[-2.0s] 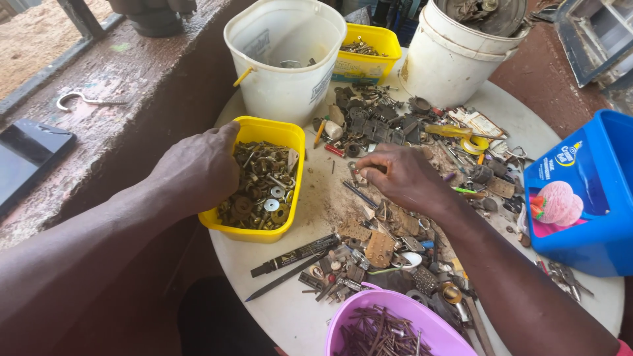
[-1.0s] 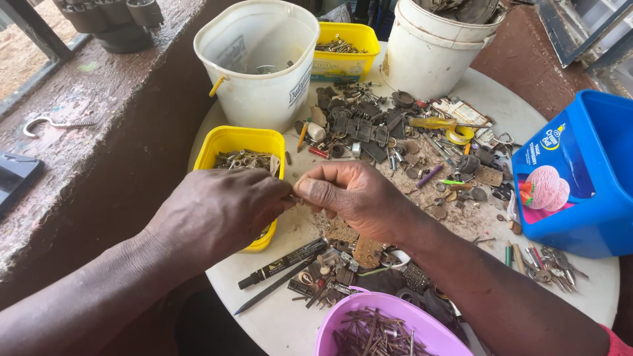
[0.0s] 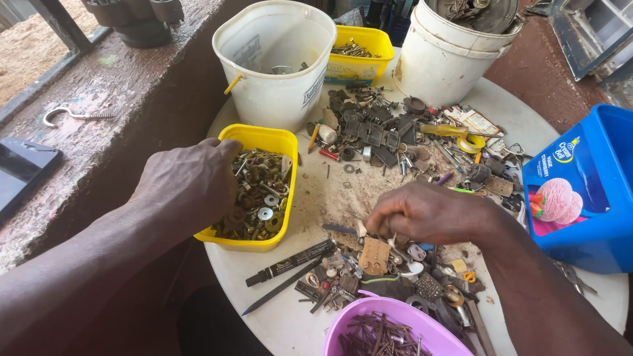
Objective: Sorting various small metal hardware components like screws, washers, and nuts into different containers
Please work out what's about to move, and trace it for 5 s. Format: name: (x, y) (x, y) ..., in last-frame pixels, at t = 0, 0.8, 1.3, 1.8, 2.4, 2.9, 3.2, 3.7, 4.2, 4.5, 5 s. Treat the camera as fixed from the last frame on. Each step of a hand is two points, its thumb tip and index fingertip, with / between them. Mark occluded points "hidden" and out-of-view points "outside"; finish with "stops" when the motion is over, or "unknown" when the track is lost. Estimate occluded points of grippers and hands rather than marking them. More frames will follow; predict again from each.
left hand: (221, 177)/(235, 152) (224, 170)/(238, 146) (226, 169)/(239, 149) (225, 169)/(239, 147) (224, 156)/(234, 140) (233, 147)/(233, 150) (239, 164)/(238, 158) (221, 155)/(217, 139) (217, 157)/(213, 138) (220, 154)/(218, 141) (220, 158)/(218, 141)
right hand: (384, 222)/(369, 237) (409, 194)/(393, 193) (435, 189)/(413, 183) (423, 214)/(418, 209) (414, 186)/(416, 180) (390, 117)/(377, 108) (455, 167)/(443, 161) (434, 181)/(429, 185) (462, 213)/(458, 217) (465, 223)/(450, 220) (478, 202)/(478, 199)

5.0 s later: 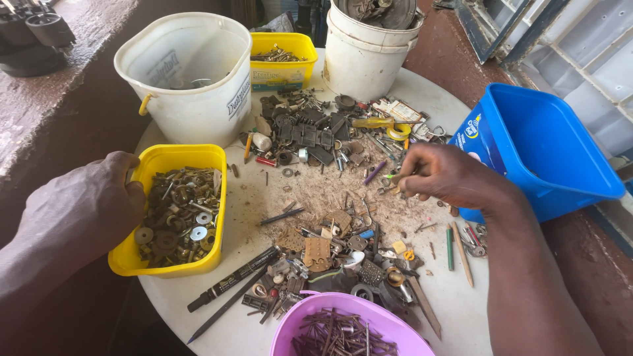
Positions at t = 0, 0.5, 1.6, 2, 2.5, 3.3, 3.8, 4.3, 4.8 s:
dull brown coin: hidden (417, 186) (394, 188) (435, 220) (495, 267) (495, 267) hidden hidden hidden
left hand: (134, 184)/(133, 167) (121, 184)/(125, 164) (133, 183)/(127, 181) (133, 184)/(132, 173) (131, 182)/(132, 160) (132, 179)/(130, 160) (131, 179)/(131, 169) (129, 180)/(132, 177) (130, 183)/(128, 181)
right hand: (403, 186)/(403, 183) (498, 261)/(493, 252) (380, 165)/(379, 168) (361, 174)/(366, 174) (470, 233)/(465, 229) (460, 219)/(439, 217) (436, 222)/(441, 231) (402, 301)/(416, 306) (358, 209)/(354, 199)

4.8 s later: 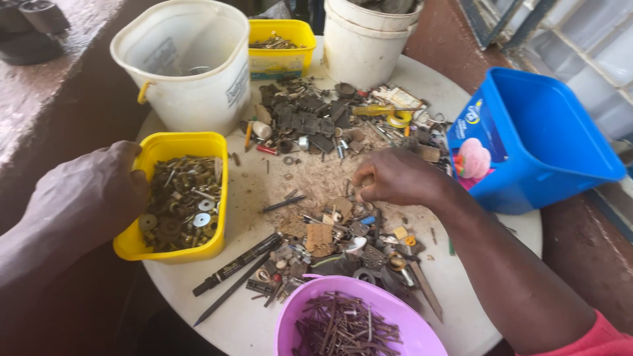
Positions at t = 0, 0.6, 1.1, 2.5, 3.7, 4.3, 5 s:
right hand: (361, 198)/(356, 188) (360, 175)/(355, 181) (357, 186)/(368, 192) (375, 176)/(360, 173) (355, 188)/(349, 188) (359, 194)/(347, 195) (210, 181)/(204, 170)

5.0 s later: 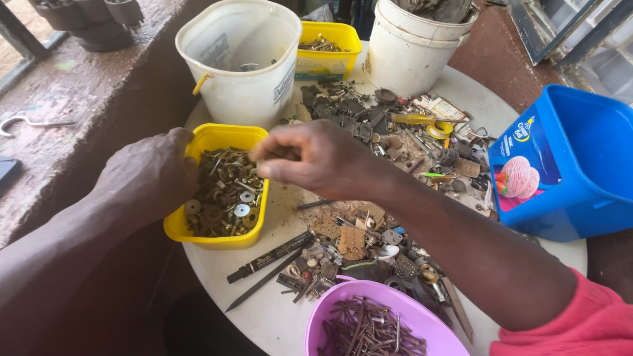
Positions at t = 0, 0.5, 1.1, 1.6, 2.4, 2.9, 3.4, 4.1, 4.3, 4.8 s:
left hand: (189, 160)/(183, 153) (182, 165)/(183, 161) (191, 161)/(190, 144) (188, 160)/(188, 152) (184, 160)/(184, 146) (184, 164)/(180, 167) (182, 161)/(184, 151) (187, 164)/(186, 151) (182, 163)/(185, 146) (184, 164)/(185, 153)
right hand: (261, 172)/(255, 161) (384, 194)/(385, 205) (400, 197)/(394, 201) (420, 277)/(416, 288) (446, 174)/(427, 173) (440, 177)/(435, 178) (430, 202)/(415, 203) (439, 183)/(428, 186) (452, 174)/(437, 172) (449, 182)/(439, 169)

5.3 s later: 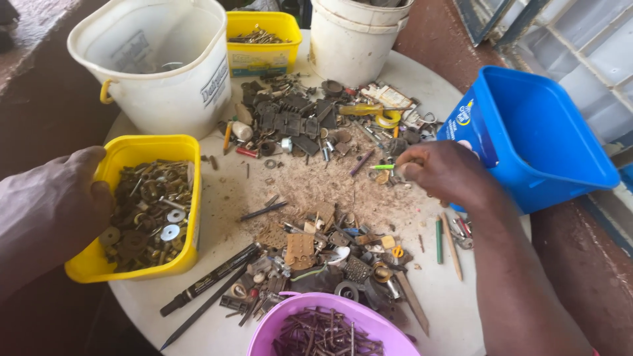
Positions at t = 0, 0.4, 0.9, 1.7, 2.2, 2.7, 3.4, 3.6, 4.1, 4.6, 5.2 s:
bright green plastic pen piece: (383, 167) (383, 167) (378, 169) (352, 186) (355, 225) stops
short purple pencil: (362, 162) (362, 162) (362, 162) (338, 195) (334, 234) stops
left hand: (99, 183)/(103, 168) (99, 183)/(99, 183) (101, 184)/(102, 180) (102, 188)/(103, 172) (101, 188)/(102, 166) (98, 186)/(102, 181) (97, 184)/(98, 178) (96, 186)/(100, 183) (106, 178)/(100, 151) (254, 256)/(260, 231) (221, 230)/(227, 226)
right hand: (404, 170)/(399, 169) (396, 176)/(390, 180) (392, 171)/(392, 179) (361, 193)/(350, 188) (386, 162)/(376, 159) (385, 153)/(379, 156) (384, 172)/(383, 167) (382, 178)/(381, 170) (380, 174)/(383, 178) (265, 231)/(290, 229) (318, 176)/(316, 170)

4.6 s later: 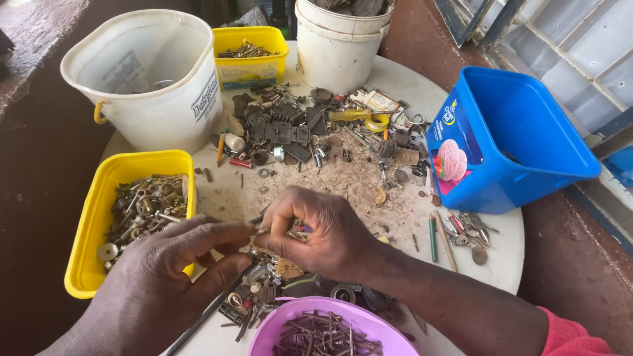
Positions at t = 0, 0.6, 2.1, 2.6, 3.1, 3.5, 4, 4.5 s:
small silver metal socket: (318, 159) (318, 159) (318, 159) (318, 159) (318, 159) (318, 159) (322, 164) (333, 151)
left hand: (248, 265)/(253, 241) (215, 242)/(220, 238) (111, 213)/(134, 184) (109, 207)/(136, 184) (114, 208)/(132, 183) (110, 199)/(129, 195) (111, 199)/(130, 189) (105, 202)/(131, 184)
right hand: (257, 241)/(281, 237) (308, 184)/(306, 177) (373, 167)/(376, 166) (371, 171)/(371, 175) (495, 99)/(505, 96) (322, 147)/(320, 143) (333, 164)/(327, 164) (330, 158)/(321, 154)

